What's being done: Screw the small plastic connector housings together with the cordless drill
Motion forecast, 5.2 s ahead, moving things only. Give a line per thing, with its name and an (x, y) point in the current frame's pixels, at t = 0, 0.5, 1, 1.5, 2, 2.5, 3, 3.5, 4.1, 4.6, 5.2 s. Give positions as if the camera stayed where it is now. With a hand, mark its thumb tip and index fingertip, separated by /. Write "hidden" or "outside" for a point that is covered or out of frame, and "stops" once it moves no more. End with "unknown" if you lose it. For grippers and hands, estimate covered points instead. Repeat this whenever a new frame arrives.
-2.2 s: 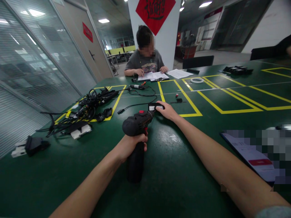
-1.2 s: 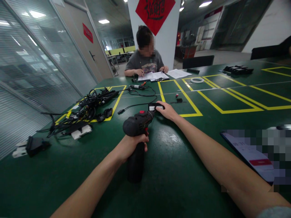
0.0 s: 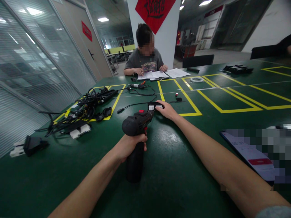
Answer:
left hand: (149, 139)/(147, 136) (149, 139)/(147, 137) (148, 139)/(147, 135) (148, 139)/(149, 132) (147, 138)/(148, 125) (146, 138)/(147, 134) (147, 138)/(147, 135) (147, 138)/(147, 137) stops

